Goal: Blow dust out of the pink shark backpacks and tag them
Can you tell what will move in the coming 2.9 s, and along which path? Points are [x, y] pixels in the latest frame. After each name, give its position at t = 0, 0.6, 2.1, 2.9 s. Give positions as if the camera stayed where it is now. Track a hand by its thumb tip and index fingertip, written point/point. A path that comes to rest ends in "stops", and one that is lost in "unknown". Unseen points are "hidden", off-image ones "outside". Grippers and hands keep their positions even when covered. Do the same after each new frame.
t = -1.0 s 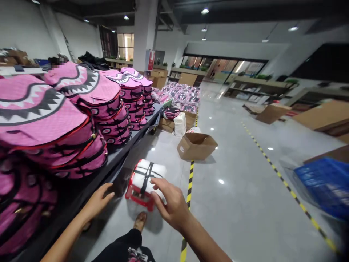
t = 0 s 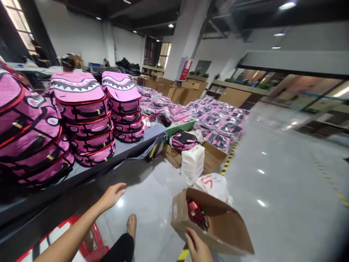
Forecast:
bundle of red hang tags: hidden [152, 112] [161, 118] [165, 121]
left hand: [126, 191]/[128, 186] [155, 124]/[156, 124] [160, 118]/[160, 122] [163, 123]/[163, 126]
right hand: [184, 220]/[180, 216] [168, 135]/[166, 136] unknown

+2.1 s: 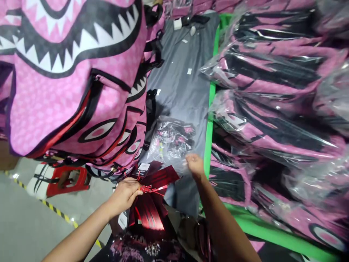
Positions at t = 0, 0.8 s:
bundle of red hang tags: [151, 193] [103, 231]
left hand: [143, 190]/[141, 195] [97, 226]/[105, 222]

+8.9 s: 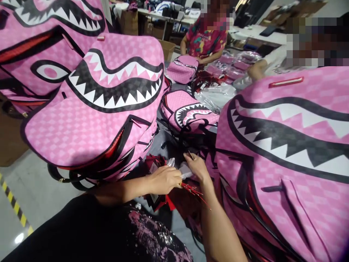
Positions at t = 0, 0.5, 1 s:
bundle of red hang tags: [162, 188] [165, 170] [156, 197]
small clear plastic bag: [181, 167] [183, 147] [174, 158]
left hand: [182, 188]/[176, 185] [177, 171]/[177, 173] [170, 193]/[169, 194]
right hand: [182, 156]/[182, 158] [196, 135]/[197, 135] [186, 163]/[186, 166]

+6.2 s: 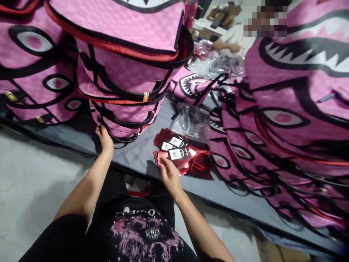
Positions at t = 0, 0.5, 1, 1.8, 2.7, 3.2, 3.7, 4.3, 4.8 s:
bundle of red hang tags: [180, 155] [183, 155] [181, 161] [162, 165] stops
single red hang tag: hidden hidden hidden hidden [78, 147] [85, 150] hidden hidden hidden
right hand: [162, 165]/[160, 158] [199, 151]/[197, 154] [200, 163]/[199, 166] [100, 128]/[102, 118] [105, 127]/[109, 121] [99, 124]/[104, 124] [89, 123]/[91, 125] [96, 128]/[99, 130] [100, 130]/[103, 132]

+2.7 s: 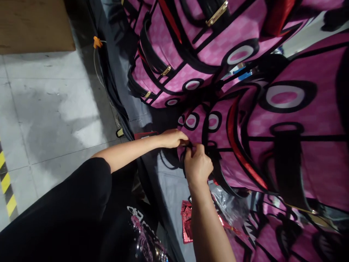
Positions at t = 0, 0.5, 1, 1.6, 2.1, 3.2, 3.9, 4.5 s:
single red hang tag: [145, 135] [151, 146] hidden hidden hidden [172, 156] [171, 151] [167, 155]
left hand: [183, 143]/[185, 148] [175, 148]/[178, 144] [179, 142]/[180, 146] [179, 144]/[184, 150] [179, 147]/[178, 148] [179, 146]/[180, 149] [175, 144]/[175, 139] [180, 147]/[179, 141]
right hand: [190, 150]/[194, 147] [197, 150]/[196, 151] [191, 142]/[188, 142] [189, 149]/[185, 149] [185, 150]/[181, 150] [189, 150]/[191, 143] [186, 148]/[191, 142] [188, 147]/[194, 143]

